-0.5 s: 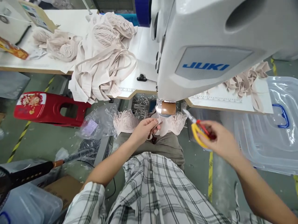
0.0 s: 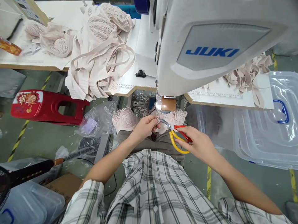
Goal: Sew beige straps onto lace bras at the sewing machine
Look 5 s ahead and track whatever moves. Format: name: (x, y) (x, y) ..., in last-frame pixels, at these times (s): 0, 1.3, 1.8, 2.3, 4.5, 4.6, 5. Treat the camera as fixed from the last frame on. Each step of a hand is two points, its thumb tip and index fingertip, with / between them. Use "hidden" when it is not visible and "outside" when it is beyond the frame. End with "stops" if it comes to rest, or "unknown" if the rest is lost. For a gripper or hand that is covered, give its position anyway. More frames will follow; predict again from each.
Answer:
red and yellow scissors: (176, 134) (195, 125) (203, 108) (210, 91) stops
beige lace bra piece: (170, 121) (167, 121) (163, 125) (158, 130) (158, 109) stops
left hand: (158, 121)/(158, 127) (156, 114)/(150, 123) unknown
right hand: (177, 138)/(175, 131) (192, 125)/(192, 120) unknown

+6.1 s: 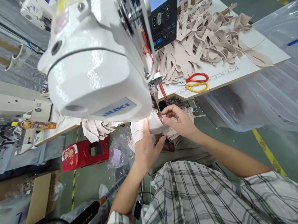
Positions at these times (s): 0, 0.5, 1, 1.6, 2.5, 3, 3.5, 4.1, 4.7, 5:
beige lace bra piece: (155, 124) (173, 133) (180, 135) (175, 138) (211, 133) (181, 120) stops
beige lace bra piece: (136, 143) (136, 143) (136, 143) (136, 143) (136, 143) (136, 143) (137, 147) (193, 149) (184, 147) (180, 150)
beige strap: hidden hidden hidden hidden hidden hidden hidden hidden (210, 57) (188, 119)
left hand: (162, 136)/(146, 118) (193, 163)/(180, 137) (175, 147)/(176, 142) (169, 151)/(172, 156) (157, 137)/(158, 129) (146, 136)/(147, 134) (142, 151)/(144, 157) (174, 130)/(175, 137) (170, 137)/(172, 132) (177, 144)/(178, 140)
right hand: (161, 118)/(162, 114) (175, 129)/(176, 133) (180, 144)/(184, 148) (179, 144)/(180, 147) unknown

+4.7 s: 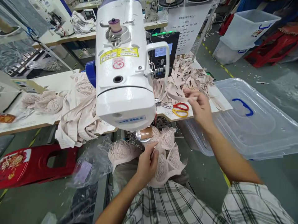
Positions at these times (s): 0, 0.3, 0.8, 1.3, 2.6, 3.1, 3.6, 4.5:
beige lace bra piece: (165, 164) (164, 164) (162, 163) (160, 149) (156, 164) (155, 163) (153, 164) (148, 157)
beige strap: (192, 98) (174, 137) (164, 135) (152, 131) hidden hidden hidden hidden
left hand: (156, 152)/(159, 147) (162, 158)/(163, 154) (159, 149)/(161, 158) (142, 139)/(146, 132) (142, 136)/(147, 132) (143, 136)/(148, 133) (144, 138)/(149, 135) (138, 138)/(142, 137)
right hand: (188, 98)/(189, 100) (167, 156)/(171, 159) (168, 142)/(168, 142) (152, 125)/(154, 126) (141, 120)/(144, 119) unknown

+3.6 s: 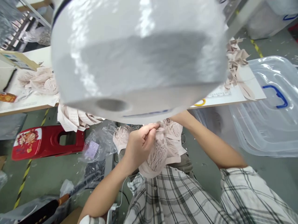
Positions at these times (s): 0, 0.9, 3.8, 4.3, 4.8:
beige lace bra piece: (158, 152) (155, 146) (152, 142) (202, 169) (169, 155)
left hand: (153, 129)/(158, 126) (145, 129)/(150, 128) (142, 125)/(140, 130) unknown
right hand: (152, 105)/(154, 105) (155, 104)/(153, 104) (155, 102)/(154, 102) (200, 115)/(206, 113) unknown

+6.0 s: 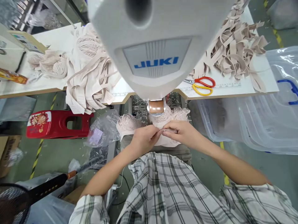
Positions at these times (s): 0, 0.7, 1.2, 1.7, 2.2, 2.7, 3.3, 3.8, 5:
beige lace bra piece: (167, 138) (163, 147) (165, 144) (167, 138) (168, 134) (169, 134) (166, 123) (162, 123) (168, 117)
left hand: (161, 131)/(157, 138) (154, 136)/(158, 136) (156, 128)/(157, 129) (158, 126)/(158, 130) (160, 127)/(163, 127) (162, 123)/(163, 122) (152, 114)/(153, 112) (146, 113)/(153, 109) (152, 114)/(157, 104)
right hand: (164, 133)/(164, 133) (158, 143)/(157, 148) (157, 134)/(154, 136) (160, 132)/(155, 134) (166, 121)/(164, 125) (165, 126)/(163, 129) (161, 109)/(165, 114) (161, 107)/(158, 105) unknown

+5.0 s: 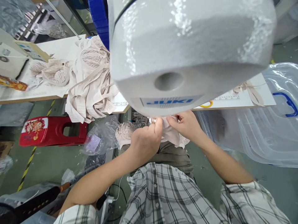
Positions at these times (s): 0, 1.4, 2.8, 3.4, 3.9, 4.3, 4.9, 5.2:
red and yellow scissors: (206, 105) (206, 105) (206, 105) (206, 105) (202, 100) (195, 149) (168, 154) (172, 154)
beige lace bra piece: (170, 132) (172, 131) (150, 153) (159, 154) (171, 156) (163, 159) (159, 157) (160, 156)
left hand: (154, 128)/(159, 119) (154, 127)/(159, 119) (143, 132)/(143, 138) (150, 136)/(152, 140) (155, 137)/(155, 145) (150, 132)/(154, 141) (154, 137)/(157, 145) (151, 135)/(151, 142)

